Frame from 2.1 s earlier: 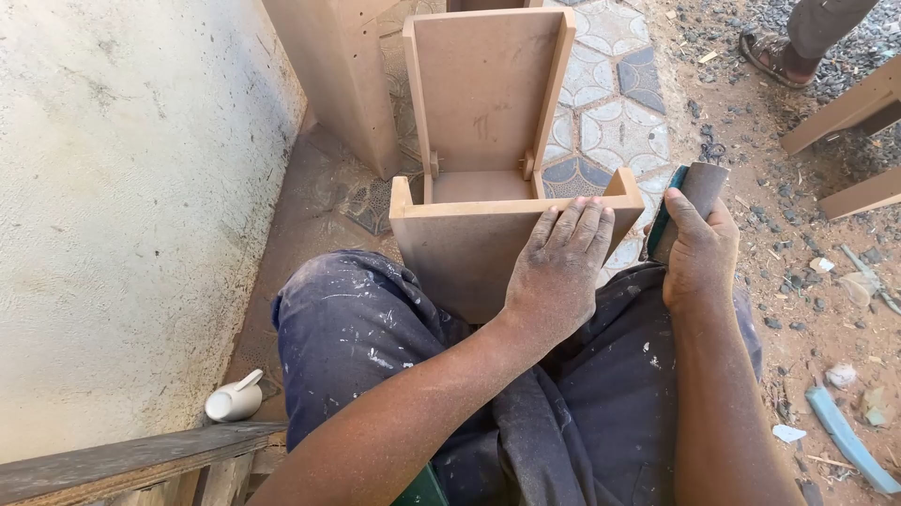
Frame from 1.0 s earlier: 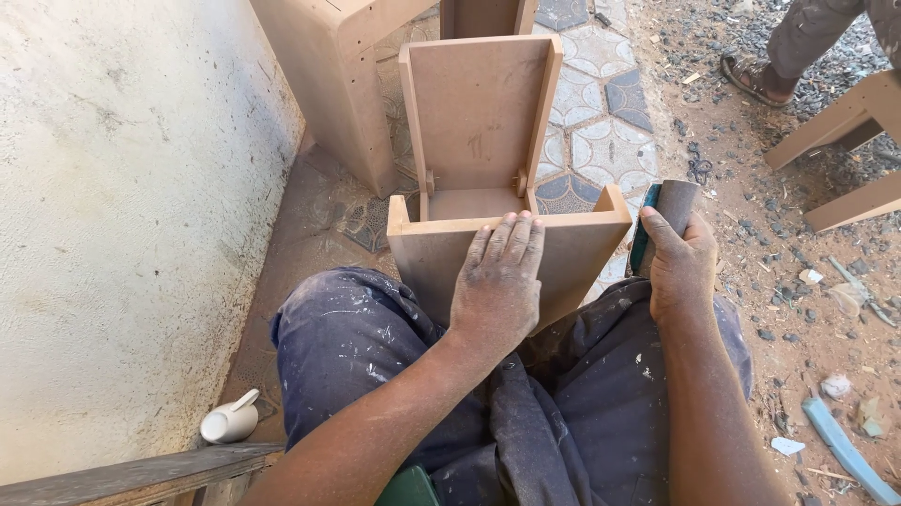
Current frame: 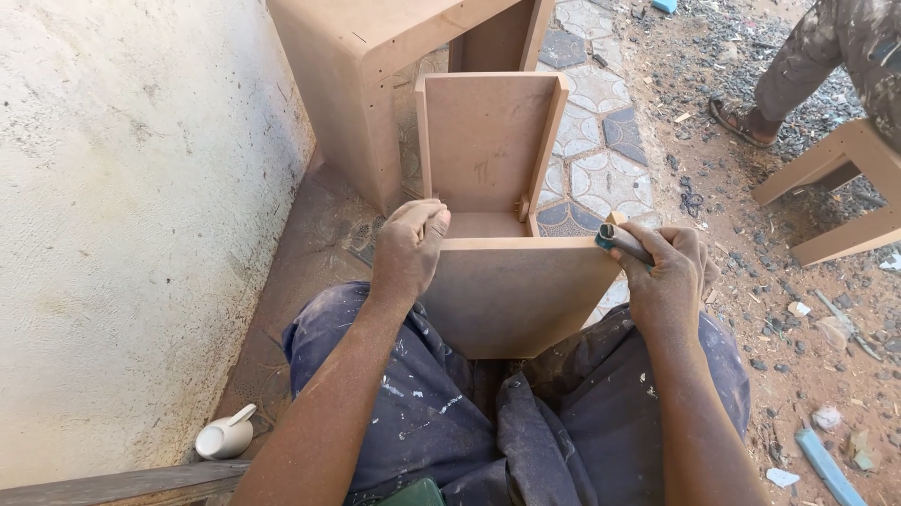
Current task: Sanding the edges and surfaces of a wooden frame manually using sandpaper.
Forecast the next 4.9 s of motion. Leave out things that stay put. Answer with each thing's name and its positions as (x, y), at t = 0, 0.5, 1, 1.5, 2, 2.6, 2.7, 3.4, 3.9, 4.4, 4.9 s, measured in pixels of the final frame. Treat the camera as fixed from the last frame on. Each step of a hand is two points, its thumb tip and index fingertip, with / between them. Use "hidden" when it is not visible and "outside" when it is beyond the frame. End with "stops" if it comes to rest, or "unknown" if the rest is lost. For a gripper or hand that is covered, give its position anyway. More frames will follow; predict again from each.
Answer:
folded sandpaper with teal backing: (624, 243) (501, 241) (563, 243) (520, 226) (520, 218) (452, 226) (476, 229) (461, 234) (462, 235) (524, 229) (451, 233)
left hand: (448, 218)/(446, 215) (418, 222)/(427, 194) (417, 225)/(427, 203) (418, 225)/(416, 211) (411, 217)/(422, 219) (408, 208)/(423, 224) (405, 210)/(421, 224) (410, 209)/(420, 225) (414, 210)/(421, 227) (376, 196)/(416, 227) (376, 195)/(421, 225)
right hand: (608, 254)/(627, 224) (499, 256)/(497, 226) (556, 258)/(559, 229) (521, 245)/(523, 221) (515, 238)/(525, 216) (437, 235)/(448, 236) (478, 237)/(476, 234) (456, 242)/(462, 230) (458, 248)/(459, 234) (512, 244)/(529, 226) (447, 253)/(455, 229)

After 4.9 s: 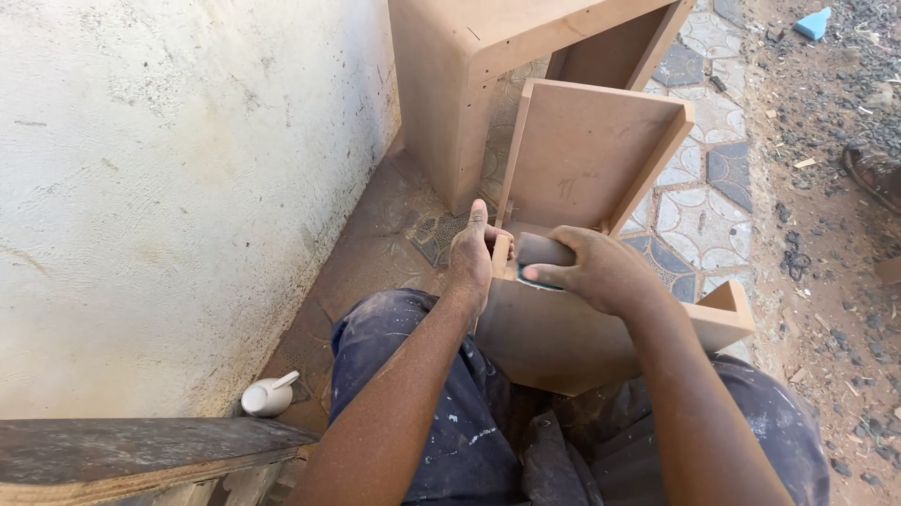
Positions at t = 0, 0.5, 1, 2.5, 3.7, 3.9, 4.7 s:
folded sandpaper with teal backing: (542, 256) (580, 260) (568, 265) (617, 268) (638, 270) (599, 267) (571, 258)
left hand: (473, 203)/(511, 240) (495, 218)/(513, 248) (506, 217)/(512, 250) (496, 224)/(506, 234) stops
right hand: (535, 277)/(545, 252) (562, 282)/(593, 260) (552, 293)/(584, 269) (588, 293)/(638, 277) (614, 292)/(654, 281) (578, 288)/(610, 268) (551, 280)/(579, 251)

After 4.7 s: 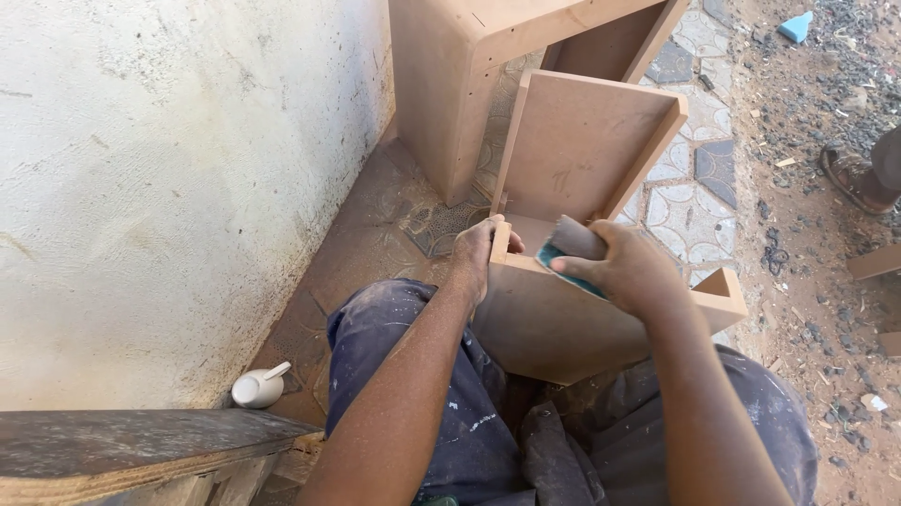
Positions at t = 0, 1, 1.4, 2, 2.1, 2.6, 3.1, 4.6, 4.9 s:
folded sandpaper with teal backing: (573, 249) (494, 230) (518, 250) (568, 234) (576, 232) (589, 229) (530, 330) (579, 408) (587, 281)
left hand: (501, 217)/(514, 240) (452, 217)/(489, 232) (461, 212)/(488, 235) (514, 281)/(490, 245) (513, 296)/(495, 250) (516, 258)/(510, 225) (447, 321)/(479, 288) (505, 276)/(528, 272) (513, 271)/(533, 266)
right hand: (554, 271)/(580, 243) (483, 254)/(520, 236) (498, 274)/(536, 251) (549, 248)/(577, 232) (554, 245)/(584, 225) (564, 240)/(601, 216) (515, 356)/(513, 313) (568, 424)/(545, 415) (582, 282)/(574, 254)

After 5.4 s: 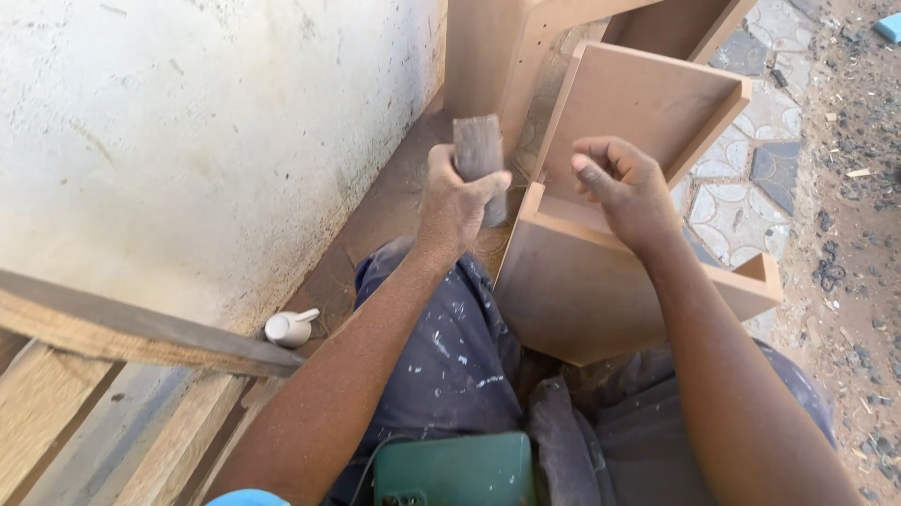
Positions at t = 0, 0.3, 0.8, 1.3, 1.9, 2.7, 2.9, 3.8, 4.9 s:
folded sandpaper with teal backing: (480, 157) (499, 166) (517, 189) (524, 197) (522, 204) (531, 176) (528, 189) (501, 220) (547, 201)
left hand: (516, 175)/(474, 157) (508, 160)/(482, 168) (533, 183)/(535, 189) (532, 211)/(518, 193) (529, 215)/(514, 203) (535, 187)/(518, 186) (534, 204)/(515, 199) (514, 224)/(507, 248) (534, 211)/(527, 201)
right hand: (575, 163)/(576, 151) (558, 197)/(558, 182) (546, 208)/(551, 191) (547, 205)/(553, 189) (552, 204)/(556, 191) (553, 197)/(557, 185) (555, 200)/(558, 188) (556, 199)/(556, 190) (592, 174)/(593, 164)

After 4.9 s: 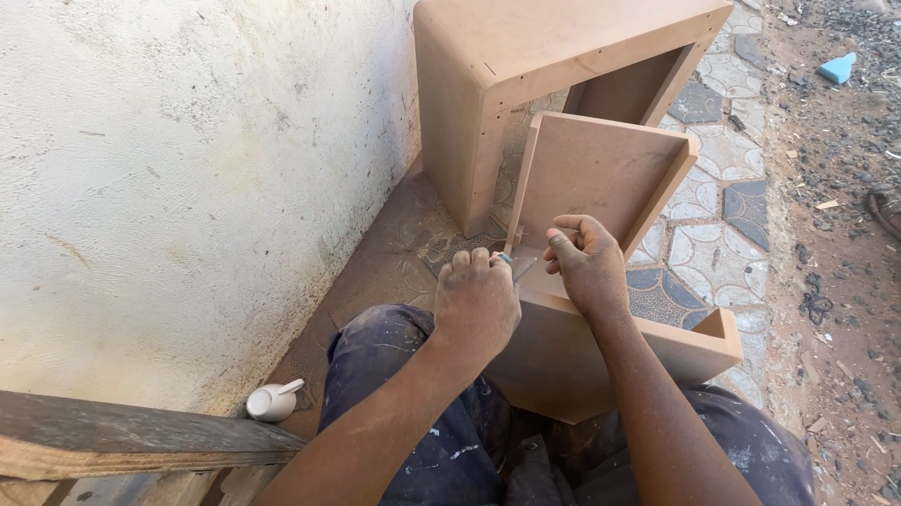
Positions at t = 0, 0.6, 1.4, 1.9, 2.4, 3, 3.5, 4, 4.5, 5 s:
folded sandpaper with teal backing: (512, 266) (512, 267) (518, 260) (524, 254) (524, 227) (517, 265) (519, 229) (522, 248) (523, 257) (524, 238)
left hand: (500, 277)/(494, 267) (518, 273)/(486, 259) (523, 278)/(488, 264) (529, 266)/(495, 254) (529, 233)/(503, 242) (522, 270)/(494, 273) (529, 241)/(508, 247) (525, 261)/(503, 251) (530, 264)/(501, 259) (528, 245)/(506, 254)
right hand: (553, 237)/(553, 226) (564, 233)/(592, 214) (551, 240)/(580, 217) (553, 242)/(577, 217) (552, 242)/(575, 216) stops

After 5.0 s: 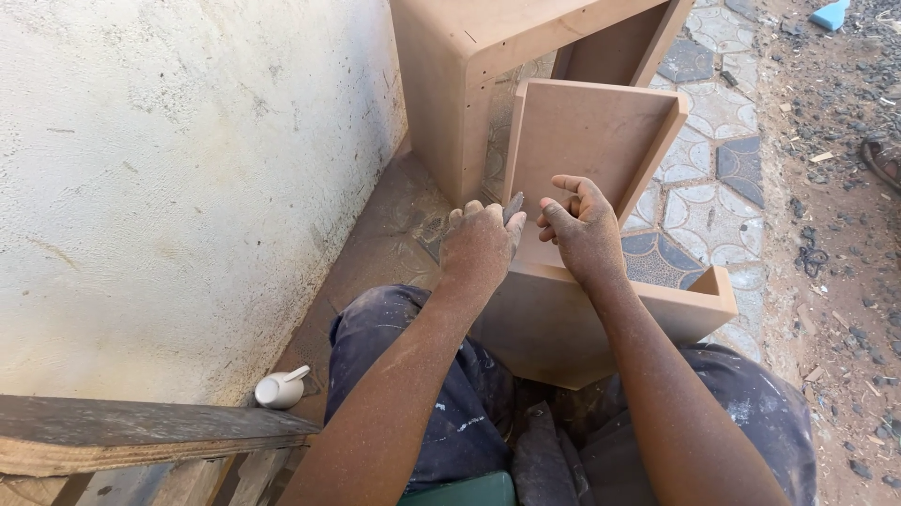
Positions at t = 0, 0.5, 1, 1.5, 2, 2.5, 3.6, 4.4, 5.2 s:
folded sandpaper with teal backing: (511, 209) (512, 209) (515, 209) (511, 204) (510, 215) (510, 237) (467, 244) (488, 247) (484, 268)
left hand: (516, 216)/(495, 227) (516, 215)/(495, 230) (518, 215)/(497, 229) (518, 213)/(493, 219) (515, 222)/(490, 224) (518, 248)/(490, 236) (471, 240)/(477, 253) (504, 253)/(482, 224) (502, 277)/(475, 256)
right hand: (548, 205)/(556, 184) (545, 207)/(548, 190) (540, 208)/(536, 199) stops

